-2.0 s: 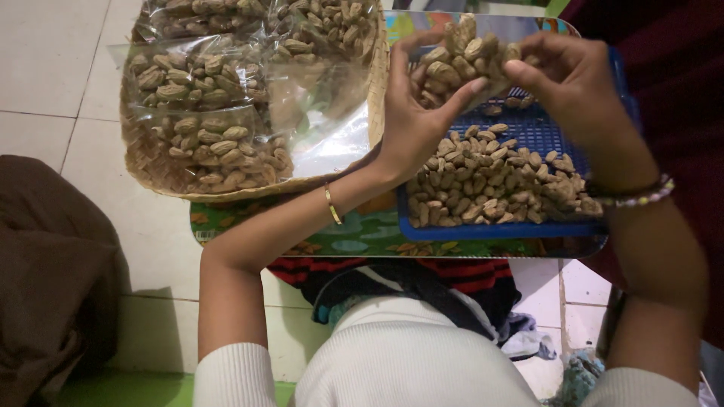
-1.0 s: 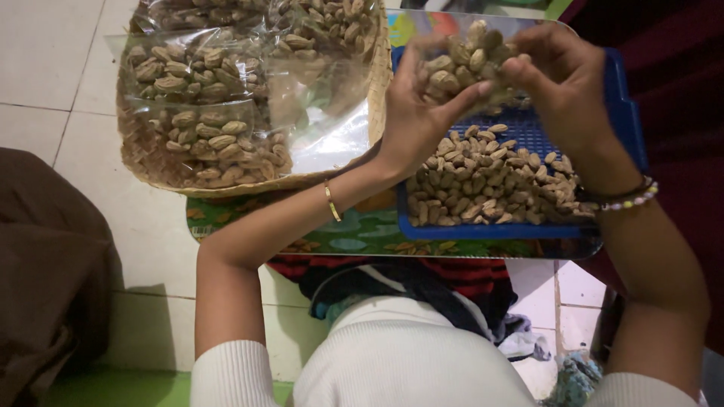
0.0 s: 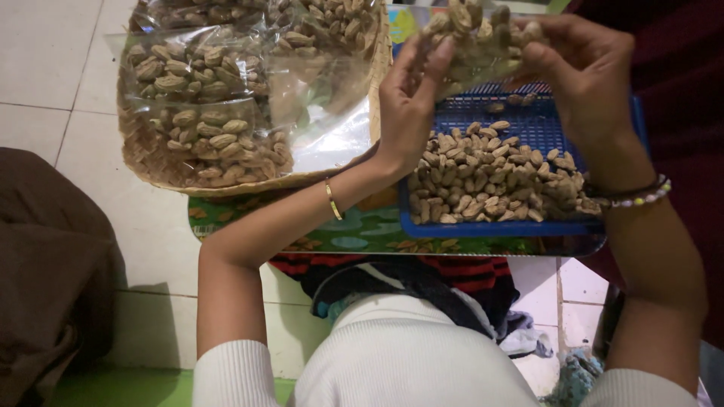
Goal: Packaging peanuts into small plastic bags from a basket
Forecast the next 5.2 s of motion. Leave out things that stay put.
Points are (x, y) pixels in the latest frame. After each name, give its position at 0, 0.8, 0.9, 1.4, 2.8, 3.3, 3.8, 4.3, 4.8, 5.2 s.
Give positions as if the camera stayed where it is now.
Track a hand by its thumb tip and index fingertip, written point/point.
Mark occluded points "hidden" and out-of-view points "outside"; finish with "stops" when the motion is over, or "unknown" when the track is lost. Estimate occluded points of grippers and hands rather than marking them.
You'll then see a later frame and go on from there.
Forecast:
clear plastic bag of peanuts: (477, 43) (478, 48) (478, 49) (475, 55) (483, 61) (487, 62) (490, 62) (494, 59) (490, 61) (486, 63)
left hand: (446, 58)/(454, 36) (448, 61)/(458, 53) (449, 61)/(459, 49) (456, 67)/(462, 42) (458, 66)/(462, 46) (473, 90)/(457, 41) (476, 98)/(454, 36) (455, 83)/(466, 48) (463, 78)/(466, 50) (471, 79)/(471, 55)
right hand: (520, 49)/(515, 28) (526, 55)/(516, 34) (525, 54)/(516, 37) (521, 58)/(516, 46) (482, 100)/(500, 35) (484, 81)/(505, 32) (488, 80)/(511, 31) (490, 77)/(514, 32) (487, 82)/(511, 32) (485, 85)/(509, 38)

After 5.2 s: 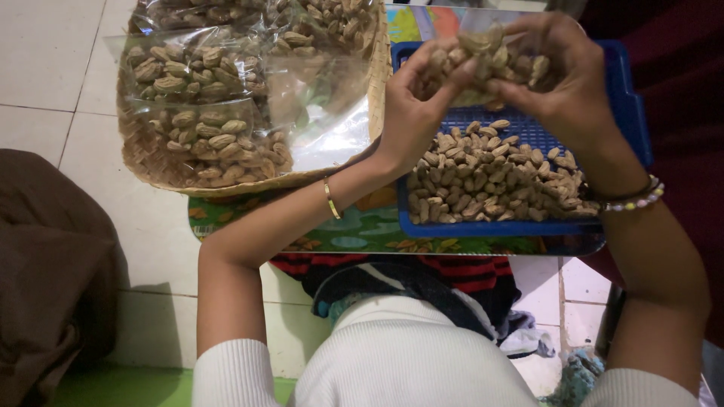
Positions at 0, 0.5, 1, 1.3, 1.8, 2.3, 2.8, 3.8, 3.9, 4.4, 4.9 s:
clear plastic bag of peanuts: (484, 59) (497, 56) (467, 50) (459, 55) (490, 84) (492, 86) (455, 49) (485, 77) (471, 64) (460, 52) (473, 68)
handful of peanuts: hidden hidden hidden (482, 140) (627, 12) hidden hidden hidden hidden hidden hidden
left hand: (469, 75)/(469, 51) (453, 65)/(467, 33) (470, 69)/(452, 46) (469, 70)/(450, 36) (481, 111)/(486, 70) (490, 112)/(491, 76) (464, 66)/(451, 30) (491, 100)/(493, 63) (477, 85)/(474, 44) (464, 69)/(453, 24) (480, 90)/(480, 48)
right hand: (484, 81)/(508, 32) (491, 73)/(514, 29) (489, 135)/(479, 123) (481, 147)/(475, 144) (615, 2)/(653, 6) (635, 85)/(640, 9) (469, 162)/(457, 144) (607, 25)/outside (630, 13)/(621, 8) (486, 169)/(458, 159) (578, 26)/(583, 30)

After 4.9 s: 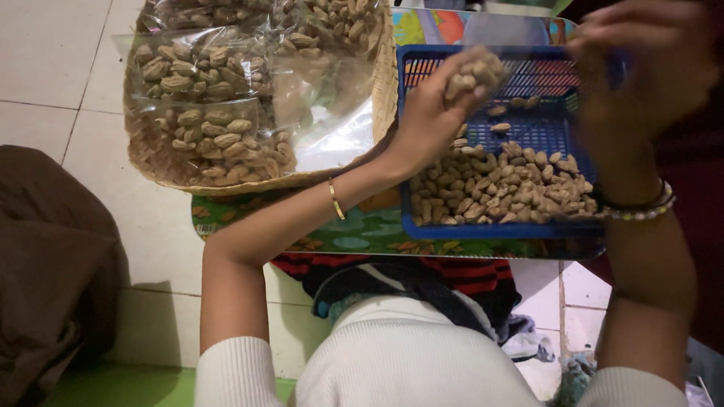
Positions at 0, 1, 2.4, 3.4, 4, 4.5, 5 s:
clear plastic bag of peanuts: (477, 74) (477, 64) (473, 66) (466, 64) (467, 61) (466, 66) (500, 96)
left hand: (485, 95)/(485, 53) (492, 97)/(477, 45) (489, 95)/(476, 46) (484, 88)/(465, 41) (483, 81)/(463, 35) (489, 95)/(471, 38) (496, 127)/(505, 75)
right hand: (583, 34)/(588, 38) (498, 118)/(496, 104) (447, 191)/(422, 177) (467, 181)/(471, 168) (478, 173)/(471, 164) (521, 106)/(540, 78) (656, 12)/(694, 36)

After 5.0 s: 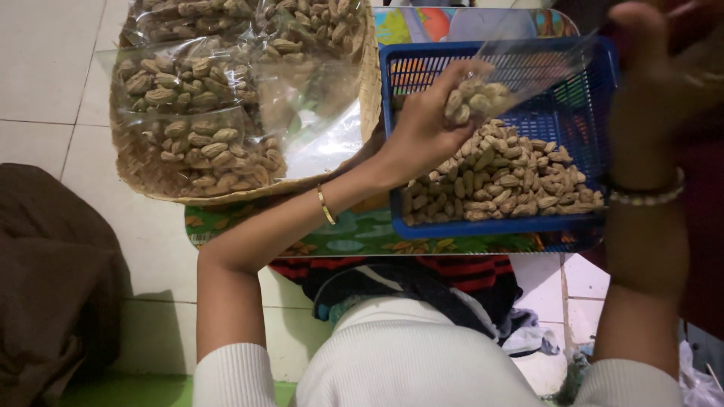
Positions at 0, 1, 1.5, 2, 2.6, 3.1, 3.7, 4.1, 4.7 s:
clear plastic bag of peanuts: (484, 93) (461, 67) (473, 83) (464, 67) (457, 67) (493, 90) (473, 132) (405, 230) (318, 246)
left hand: (483, 124)/(487, 71) (472, 93)/(457, 40) (479, 111)/(475, 62) (472, 97)/(461, 42) (466, 85)/(457, 43) (487, 118)/(490, 71) (484, 193)/(444, 111) (335, 238)/(335, 187) (277, 221)/(283, 222)
right hand: outside/(677, 21) (512, 135)/(498, 133) outside (547, 41)/(551, 45) (520, 67)/(517, 57) (596, 19)/outside (473, 160)/(473, 145) (449, 278)/(431, 245) (374, 272)/(389, 251)

